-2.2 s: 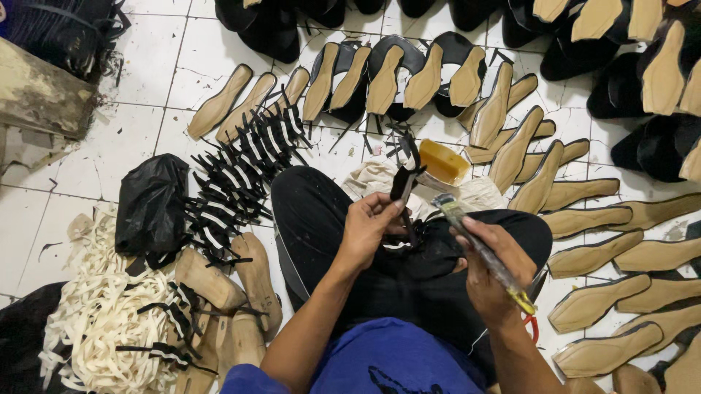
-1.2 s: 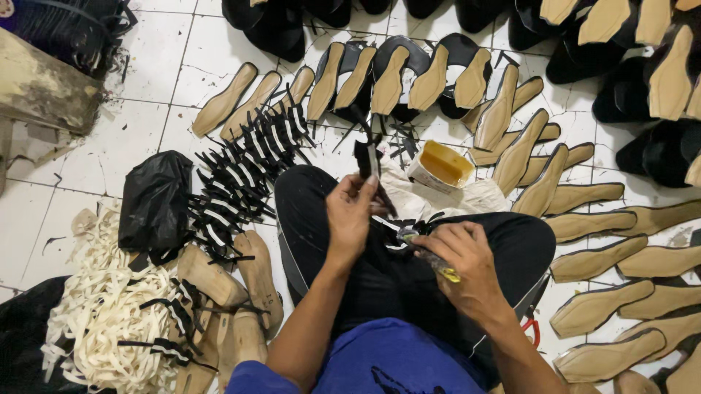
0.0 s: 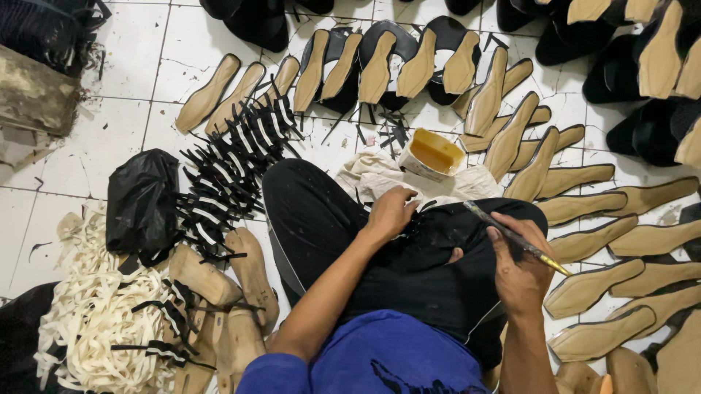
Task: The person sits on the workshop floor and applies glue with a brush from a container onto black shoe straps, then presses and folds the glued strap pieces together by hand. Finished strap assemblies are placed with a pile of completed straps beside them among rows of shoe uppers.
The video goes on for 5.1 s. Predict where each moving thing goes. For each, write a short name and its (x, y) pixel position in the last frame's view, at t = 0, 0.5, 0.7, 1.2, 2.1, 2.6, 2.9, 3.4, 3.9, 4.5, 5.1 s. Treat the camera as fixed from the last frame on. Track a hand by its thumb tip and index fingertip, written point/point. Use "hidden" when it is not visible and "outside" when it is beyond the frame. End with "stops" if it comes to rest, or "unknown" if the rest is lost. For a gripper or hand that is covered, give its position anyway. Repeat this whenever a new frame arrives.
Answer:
glue brush with yellow-tipped handle: (517, 239) (532, 228) (498, 213) (502, 196) (492, 167) (449, 150) (455, 150) (428, 200) (470, 194) (434, 192) (471, 198)
black shoe strap with white stripe: (412, 219) (423, 202) (442, 205) (450, 203) (411, 182) (365, 178) (352, 168) (370, 160) (366, 161) (395, 226) (397, 179)
left hand: (419, 200)/(416, 191) (412, 202)/(416, 193) (427, 224)/(437, 213) (437, 233)/(438, 226) (412, 207)/(419, 213) (376, 198)/(381, 201) (367, 187)/(371, 190) (386, 180)/(379, 192) (380, 184)/(382, 187) (400, 208)/(398, 219) (402, 209)/(405, 213)
right hand: (489, 228)/(496, 214) (506, 216)/(512, 202) (481, 219)/(489, 194) (451, 223)/(500, 174) (467, 169)/(478, 149) (430, 157)/(433, 150) (446, 158)/(454, 154) (419, 206)/(413, 192) (446, 201)/(443, 187) (441, 226)/(431, 166) (443, 207)/(473, 169)

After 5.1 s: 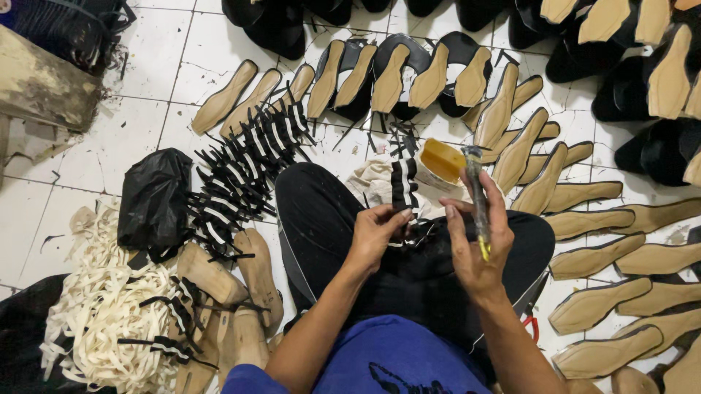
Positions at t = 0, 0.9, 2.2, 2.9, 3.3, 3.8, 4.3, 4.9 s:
glue brush with yellow-tipped handle: (478, 202) (463, 212) (472, 230) (498, 228) (520, 240) (541, 226) (511, 209) (497, 209)
black shoe strap with white stripe: (404, 184) (396, 206) hidden hidden hidden hidden hidden hidden
black shoe strap with white stripe: hidden hidden hidden hidden (421, 233) (440, 196) (455, 226) (444, 230)
left hand: (408, 213)/(411, 217) (407, 207)/(406, 188) (304, 179)/(305, 156) (288, 181)/(288, 162) (422, 243)/(414, 234) (419, 220)/(425, 223) (437, 241)/(445, 236) (437, 248)/(440, 248)
right hand: (450, 210)/(481, 174) (433, 225)/(457, 192) (453, 233)/(454, 218) (475, 226)/(479, 212) (494, 232)/(501, 222) (516, 219)/(533, 200) (459, 231)/(510, 183) (448, 237)/(497, 185)

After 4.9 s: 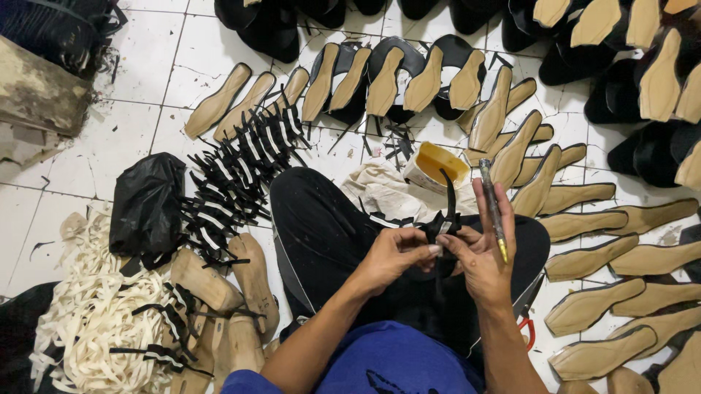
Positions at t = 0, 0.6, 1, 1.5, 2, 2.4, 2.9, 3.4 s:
glue brush with yellow-tipped handle: (494, 210) (490, 210) (490, 207) (459, 168) (462, 168) (444, 218) (450, 221) (451, 204)
black shoe strap with white stripe: (441, 232) (438, 229) (432, 223) (382, 186) (371, 176) (385, 175) (372, 172) (415, 236)
left hand: (434, 250)/(437, 250) (432, 248)/(435, 249) (428, 241)/(432, 245) (383, 206)/(388, 212) (375, 195)/(380, 197) (389, 191)/(393, 194) (376, 190)/(381, 191) (410, 236)/(409, 230)
right hand: (445, 238)/(494, 185) (442, 235)/(491, 185) (447, 229)/(489, 182) (451, 173)/(459, 167) (456, 183)/(466, 182) (430, 224)/(427, 212) (439, 230)/(434, 221) (435, 242)/(439, 181)

